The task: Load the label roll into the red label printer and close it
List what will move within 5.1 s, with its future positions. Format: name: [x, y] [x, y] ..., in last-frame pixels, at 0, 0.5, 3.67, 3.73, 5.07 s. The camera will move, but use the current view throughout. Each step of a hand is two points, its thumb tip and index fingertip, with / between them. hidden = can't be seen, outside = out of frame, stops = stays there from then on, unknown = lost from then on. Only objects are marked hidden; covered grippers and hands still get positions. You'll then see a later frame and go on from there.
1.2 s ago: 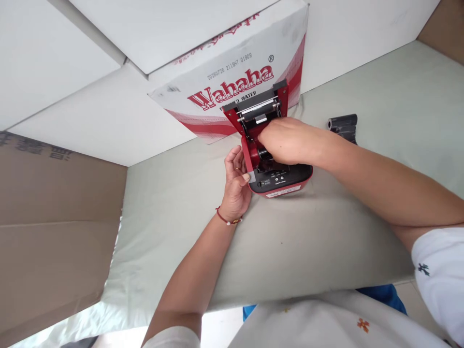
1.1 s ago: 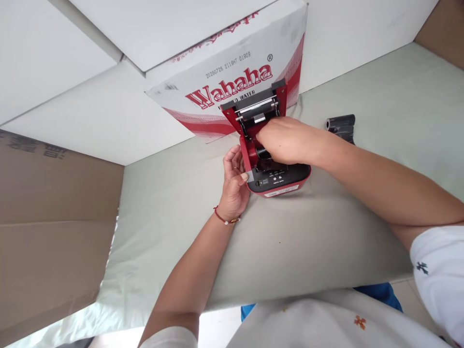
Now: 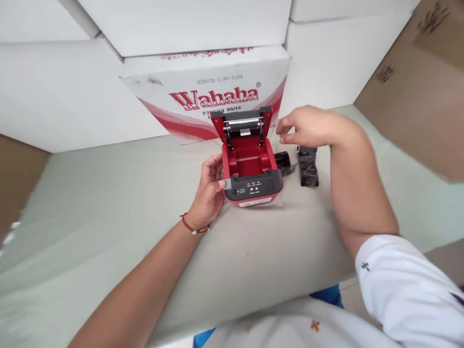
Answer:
black label roll with white core: [307, 159] [310, 151] hidden [237, 160] hidden
right hand: [284, 140]/[279, 138] [312, 151]/[307, 143] unknown

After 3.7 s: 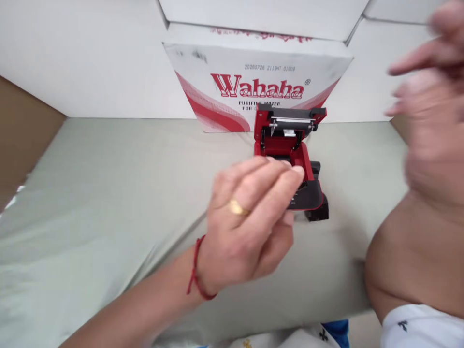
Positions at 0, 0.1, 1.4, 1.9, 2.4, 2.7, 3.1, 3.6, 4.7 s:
red label printer with black lid: hidden [289, 159] [286, 170] [284, 171] [285, 165] stops
black label roll with white core: [317, 186] [317, 186] [317, 186] [317, 186] [317, 186] [317, 186] [317, 186] [317, 186] [295, 164]
black label roll with white core: hidden [279, 162] hidden hidden [279, 169] [280, 168] [283, 164] [333, 174] [341, 219]

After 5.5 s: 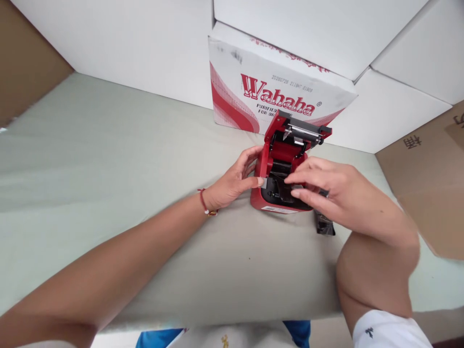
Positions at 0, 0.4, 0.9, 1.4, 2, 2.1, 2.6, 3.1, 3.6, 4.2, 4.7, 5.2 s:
red label printer with black lid: [286, 166] [289, 165] [288, 165] [286, 173] [287, 174] [288, 173] [287, 176] [287, 174] [286, 173] [288, 166] stops
black label roll with white core: [282, 172] [282, 174] [280, 173] hidden hidden hidden hidden hidden hidden [288, 171] [287, 170] [292, 169]
left hand: [266, 184]/[267, 149] [268, 202]/[275, 176] [271, 210]/[288, 210] [270, 210]/[286, 209] [270, 208]/[286, 204] [268, 204]/[282, 191] [256, 173]/[252, 148] [263, 181]/[255, 143] [265, 180]/[257, 145] [265, 179]/[260, 155] stops
right hand: [293, 187]/[279, 184] [293, 197]/[273, 198] [308, 144]/[308, 116] [306, 178]/[303, 190] [303, 179]/[304, 193] [304, 179]/[304, 192] [298, 212]/[284, 211] [292, 210]/[281, 206] [291, 209]/[282, 206] [288, 163]/[279, 160] [287, 170]/[283, 166] [287, 171]/[280, 164]

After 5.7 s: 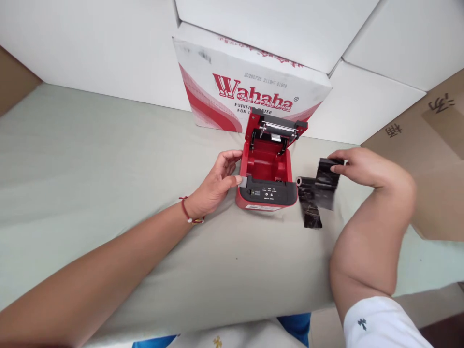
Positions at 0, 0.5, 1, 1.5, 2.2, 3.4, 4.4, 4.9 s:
red label printer with black lid: [270, 162] [270, 163] [268, 163] [267, 164] [267, 163] [268, 172] stops
black label roll with white core: [329, 174] [319, 172] stops
black label roll with white core: [307, 189] [306, 186] [290, 176] [267, 160] [262, 170] hidden hidden hidden
left hand: [245, 178]/[242, 156] [246, 178]/[243, 156] [246, 178]/[243, 156] [245, 179]/[244, 156] [258, 209]/[274, 200] [261, 209]/[283, 206] [245, 179]/[235, 138] [246, 180]/[238, 140]
right hand: [332, 166]/[324, 164] [309, 186]/[301, 181] [296, 178]/[276, 170] [269, 161]/[261, 152] [294, 191]/[272, 203] [295, 176]/[279, 184] [291, 203]/[271, 212] [281, 198]/[263, 203]

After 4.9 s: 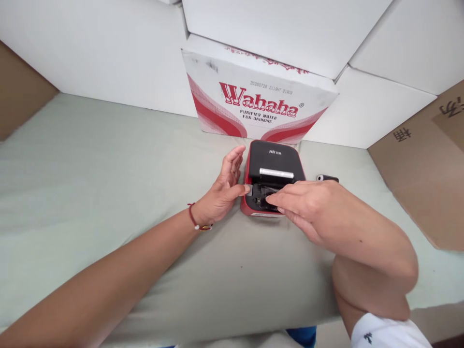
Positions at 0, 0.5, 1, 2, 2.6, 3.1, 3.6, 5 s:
black label roll with white core: [327, 180] [327, 180] [327, 180] [327, 180] [325, 188] hidden [268, 171] [261, 180]
black label roll with white core: hidden [267, 175] [269, 176] [311, 194] stops
left hand: [251, 187]/[243, 146] [253, 189]/[249, 155] [253, 188]/[249, 157] [253, 188]/[249, 158] [252, 188]/[248, 158] [253, 187]/[249, 158] [253, 188]/[249, 158] [261, 213]/[274, 211]
right hand: [287, 206]/[268, 211] [276, 166]/[266, 165] [271, 176]/[269, 172] [324, 180]/[318, 169] [327, 184]/[322, 179] [321, 191]/[308, 181] [271, 168]/[263, 159] [303, 132]/[290, 134]

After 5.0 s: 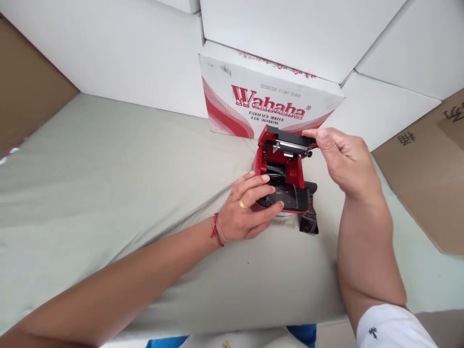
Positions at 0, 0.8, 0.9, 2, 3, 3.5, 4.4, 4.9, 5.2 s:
black label roll with white core: [276, 174] hidden hidden [271, 171] [273, 173] [276, 168] [318, 227] stops
black label roll with white core: [310, 201] [310, 201] [310, 201] [310, 201] [310, 201] [310, 201] [311, 190] [338, 204] [289, 174]
left hand: [268, 211]/[282, 208] [270, 211]/[283, 209] [269, 211]/[282, 209] [259, 186]/[255, 153] [259, 186]/[258, 157] stops
right hand: [312, 133]/[298, 135] [314, 192]/[288, 185] [312, 190]/[288, 185] [308, 209]/[285, 209] [285, 174]/[280, 169] [285, 170]/[284, 165] [307, 193]/[300, 181] [343, 208]/[327, 193] [293, 178]/[285, 165]

